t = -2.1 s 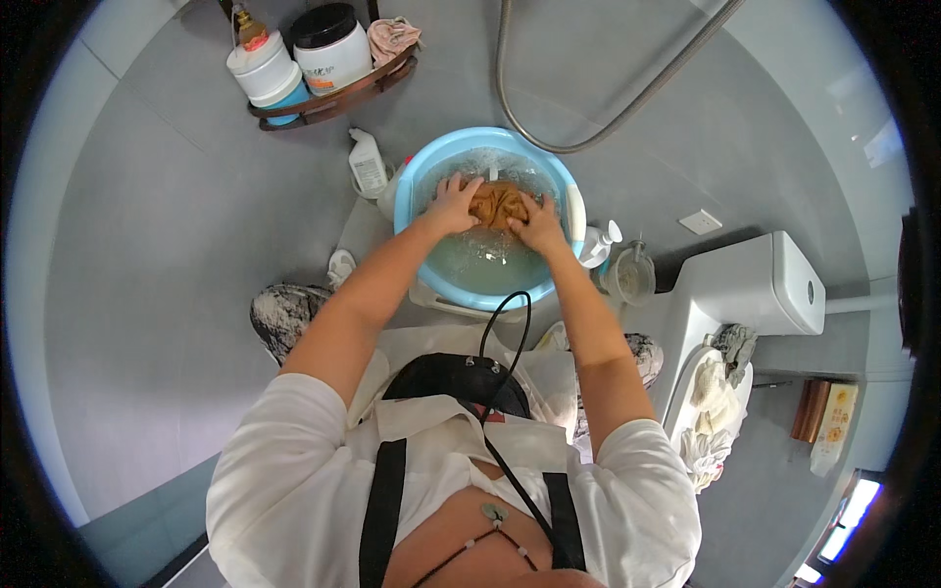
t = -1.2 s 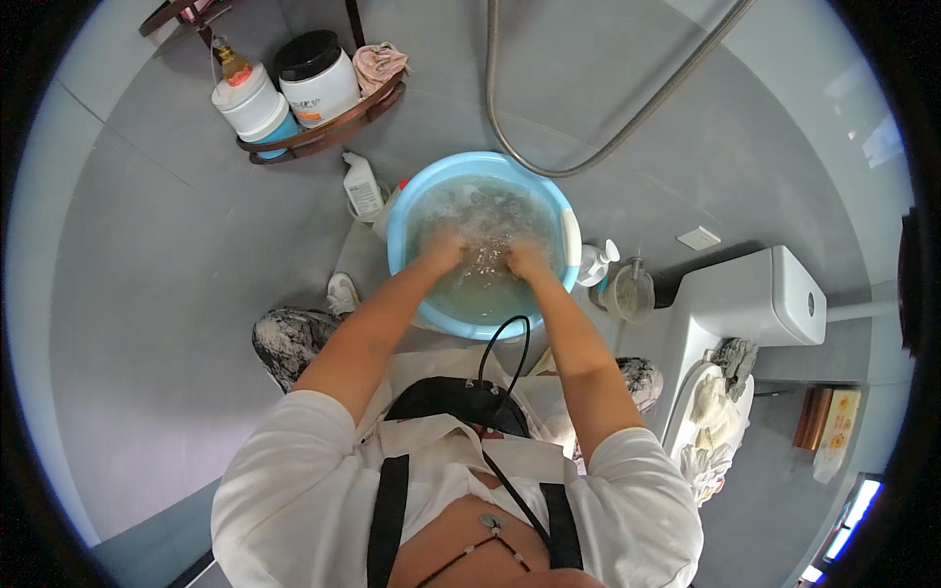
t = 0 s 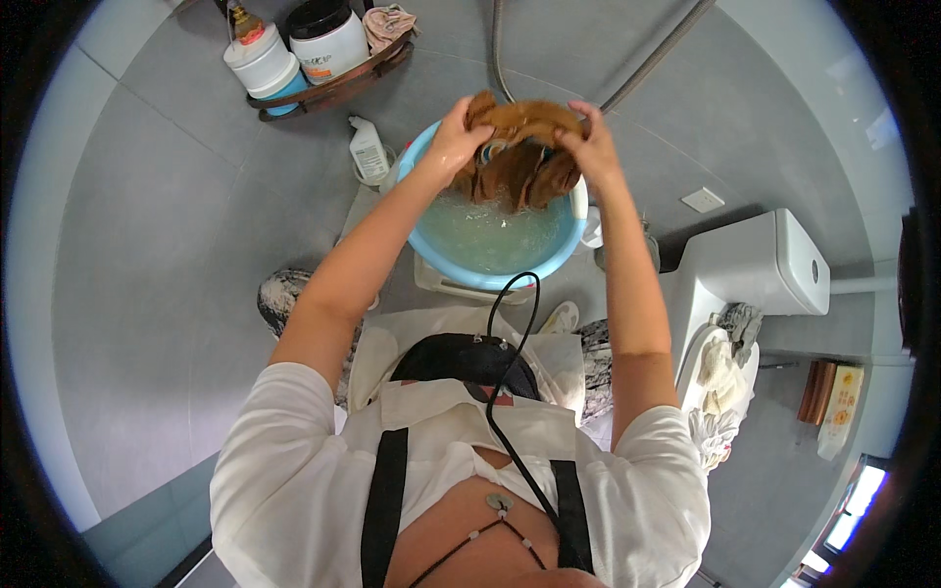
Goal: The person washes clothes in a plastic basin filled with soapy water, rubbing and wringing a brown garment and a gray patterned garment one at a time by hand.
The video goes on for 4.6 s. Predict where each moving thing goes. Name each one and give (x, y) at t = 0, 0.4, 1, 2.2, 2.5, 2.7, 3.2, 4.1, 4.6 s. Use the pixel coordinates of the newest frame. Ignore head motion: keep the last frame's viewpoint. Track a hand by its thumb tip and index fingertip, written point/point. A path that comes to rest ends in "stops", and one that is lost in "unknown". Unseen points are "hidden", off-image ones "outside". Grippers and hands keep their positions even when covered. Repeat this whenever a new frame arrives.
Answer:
brown garment: (520, 150) (499, 201) (496, 198) (544, 102) (516, 175) (509, 198) (515, 207) (503, 182) (510, 196)
left hand: (492, 125)/(484, 100) (474, 206)/(483, 184) (487, 198)/(480, 185) (477, 151)/(466, 147) (462, 159)/(450, 143) (468, 184)/(446, 152) (460, 217)/(465, 173) (494, 170)/(525, 115) (461, 168)/(477, 136)
right hand: (558, 131)/(569, 105) (515, 216)/(514, 184) (505, 216)/(510, 195) (635, 71)/(611, 53) (574, 148)/(569, 141) (552, 174)/(553, 171) (526, 209)/(541, 203) (504, 185)/(515, 150) (535, 166)/(539, 162)

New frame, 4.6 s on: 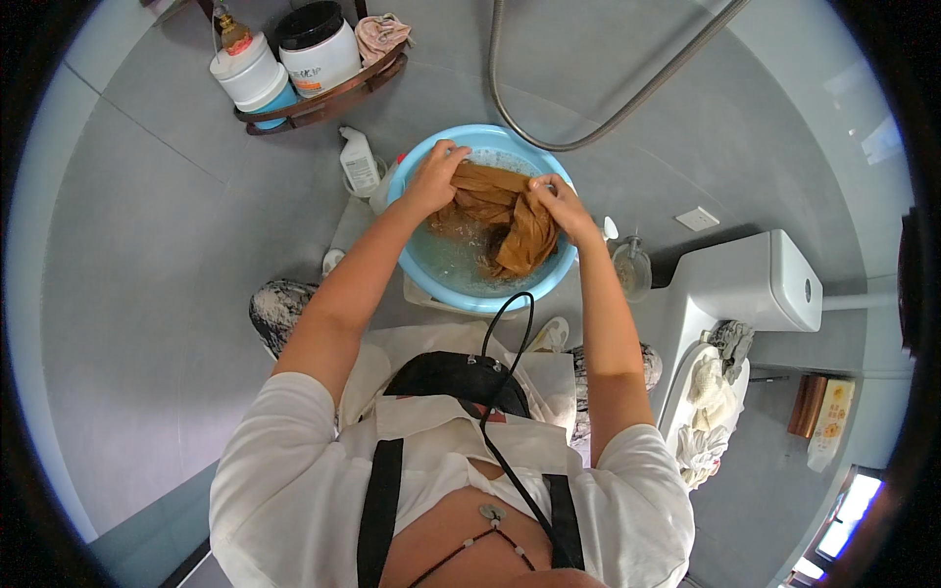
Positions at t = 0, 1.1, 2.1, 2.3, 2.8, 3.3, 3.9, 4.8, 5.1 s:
brown garment: (503, 215) (499, 235) (491, 214) (492, 220) (464, 220) (493, 225) (503, 172) (507, 207) (521, 217)
left hand: (453, 185)/(471, 153) (445, 192)/(457, 195) (458, 166)/(457, 169) (462, 191)/(431, 173) (463, 220)/(448, 192) (451, 224)/(446, 191) (446, 222)/(446, 192) (450, 228)/(449, 198) (460, 237)/(457, 202)
right hand: (529, 185)/(534, 180) (498, 213)/(490, 188) (517, 198)/(527, 175) (518, 223)/(520, 189) (492, 248)/(493, 228) (523, 206)/(511, 170) (545, 99)/(531, 79) (525, 247)/(524, 217) (532, 189)/(538, 183)

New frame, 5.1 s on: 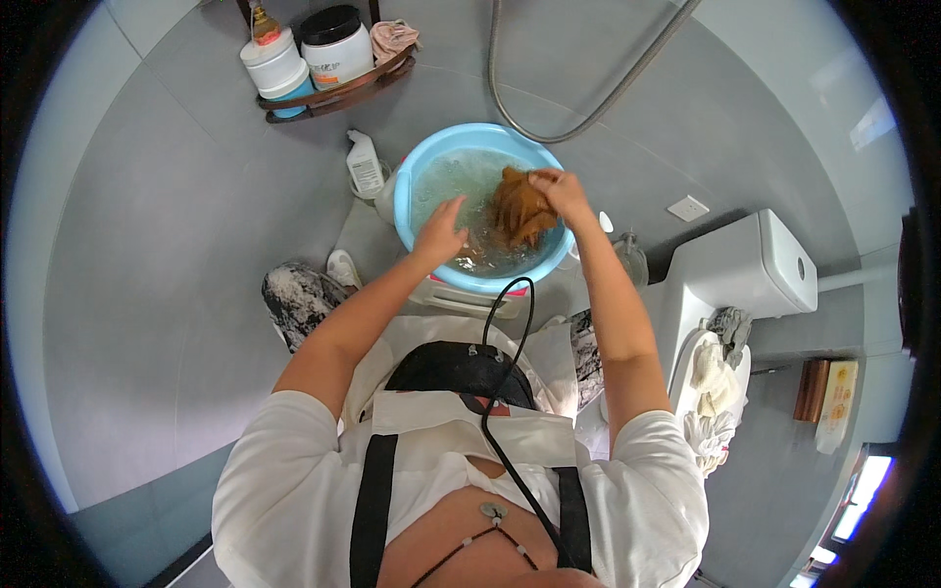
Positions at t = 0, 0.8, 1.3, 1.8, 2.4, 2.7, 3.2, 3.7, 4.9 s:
brown garment: (520, 209) (521, 191) (497, 201) (503, 206) (512, 186) (512, 192) (516, 192) (509, 180) (514, 189)
left hand: (464, 228)/(461, 196) (478, 172)/(497, 175) (467, 179)/(489, 178) (467, 181)/(489, 188) (482, 161)/(487, 163) (487, 151)/(490, 158) (486, 144)/(490, 148) (482, 149)/(488, 146) (505, 173)/(504, 151)
right hand: (531, 182)/(536, 177) (559, 158)/(540, 159) (540, 187)/(516, 192) (547, 180)/(542, 169) (553, 161)/(539, 152) (543, 167)/(524, 165) (551, 171)/(529, 163) (546, 156)/(531, 152) (514, 170)/(497, 172)

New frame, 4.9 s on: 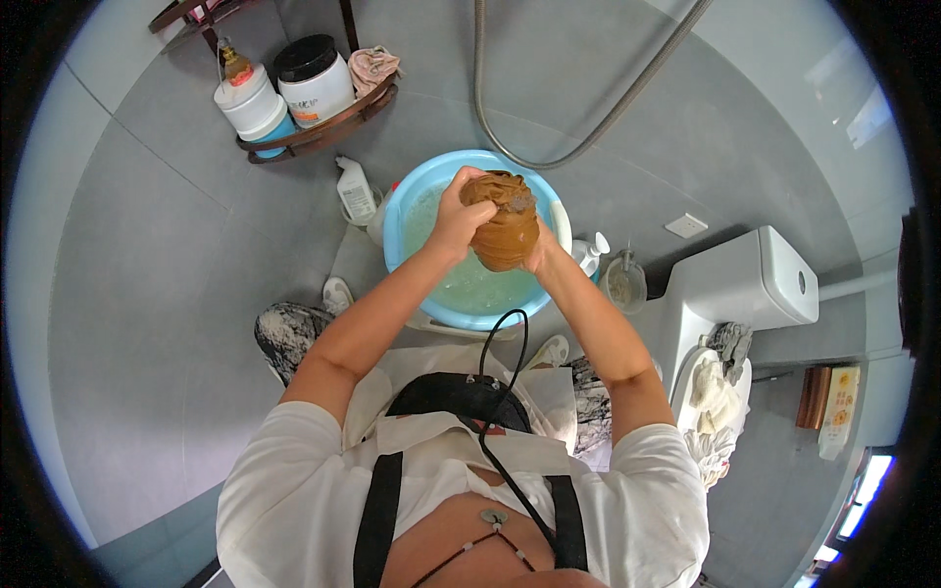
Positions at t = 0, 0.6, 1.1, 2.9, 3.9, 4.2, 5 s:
brown garment: (503, 220) (494, 230) (481, 201) (525, 231) (524, 229) (516, 238) (506, 244)
left hand: (492, 207)/(491, 182) (484, 197)/(498, 177) (440, 181)/(450, 175) (515, 249)/(524, 226) (519, 273)/(531, 263) (511, 283)/(517, 279) (488, 278)/(493, 281)
right hand: (503, 198)/(485, 200) (498, 209)/(478, 219) (503, 241)/(533, 183) (532, 192)/(514, 203) (521, 196)/(515, 207) (516, 205)/(513, 213) (527, 205)/(521, 217)

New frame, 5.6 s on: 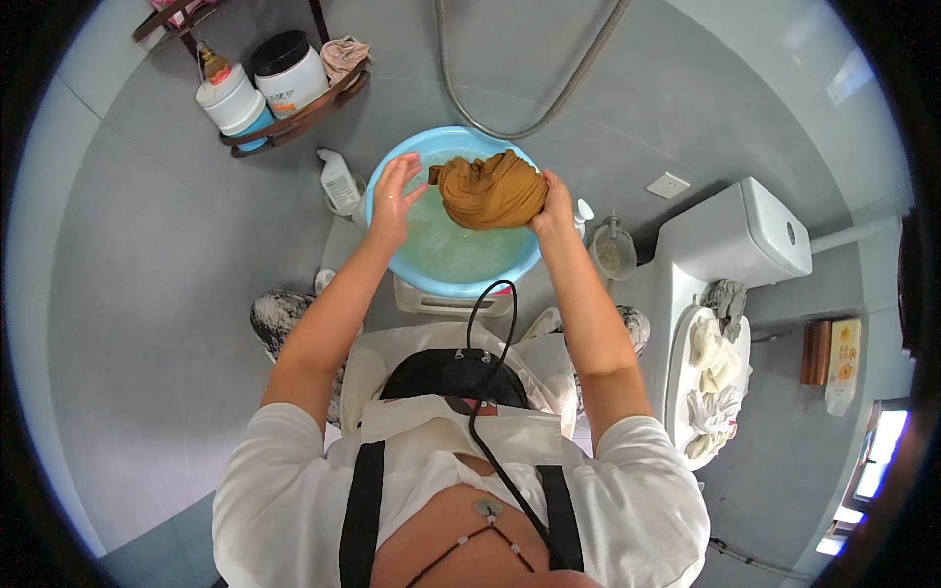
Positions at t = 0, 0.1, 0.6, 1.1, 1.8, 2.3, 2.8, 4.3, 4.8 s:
brown garment: (491, 191) (499, 179) (646, 182) (701, 343) (737, 345) stops
gray patterned garment: (725, 304) (725, 304) (725, 304) (725, 304) (725, 304) (720, 295) (742, 290) (459, 258) (451, 233)
left hand: (405, 164)/(413, 155) (394, 158)/(401, 153) (535, 134)/(541, 136) (618, 199)/(620, 203) (600, 188)/(602, 192) (517, 167)/(522, 170) (418, 182)/(424, 181) (439, 271)/(450, 226) (433, 250)/(443, 220)
right hand: (543, 170)/(533, 172) (552, 169)/(538, 165) (685, 214)/(676, 192) (722, 380)/(717, 361) (740, 354)/(739, 371) (704, 303)/(724, 298) (765, 294)/(766, 293) (471, 270)/(469, 244) (466, 249)/(469, 248)

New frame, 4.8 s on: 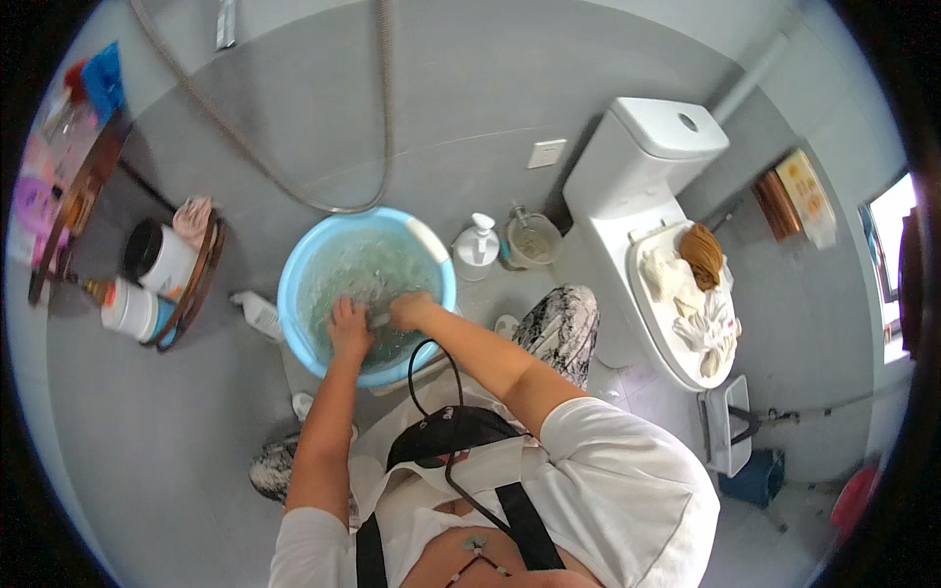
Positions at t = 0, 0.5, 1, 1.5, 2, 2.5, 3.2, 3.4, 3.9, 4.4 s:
gray patterned garment: (378, 313) (368, 260) (368, 248) (378, 301) (388, 308) (395, 297) (345, 270) (350, 267) (352, 272) (372, 287)
left hand: (371, 335)/(365, 305) (377, 315)/(344, 288) (320, 259)/(322, 240) (352, 320)/(338, 279) (381, 335)/(373, 298) (381, 312)/(370, 297) (319, 261)/(324, 248) (303, 252)/(321, 239) (317, 249)/(335, 239) (340, 276)/(362, 278)
right hand: (398, 321)/(401, 316) (361, 214)/(349, 215) (380, 160)/(369, 158) (409, 270)/(387, 251) (418, 326)/(405, 307) (411, 284)/(405, 271) (386, 267)/(377, 229) (384, 300)/(379, 240) (371, 256)/(357, 233) (407, 239)/(402, 240)

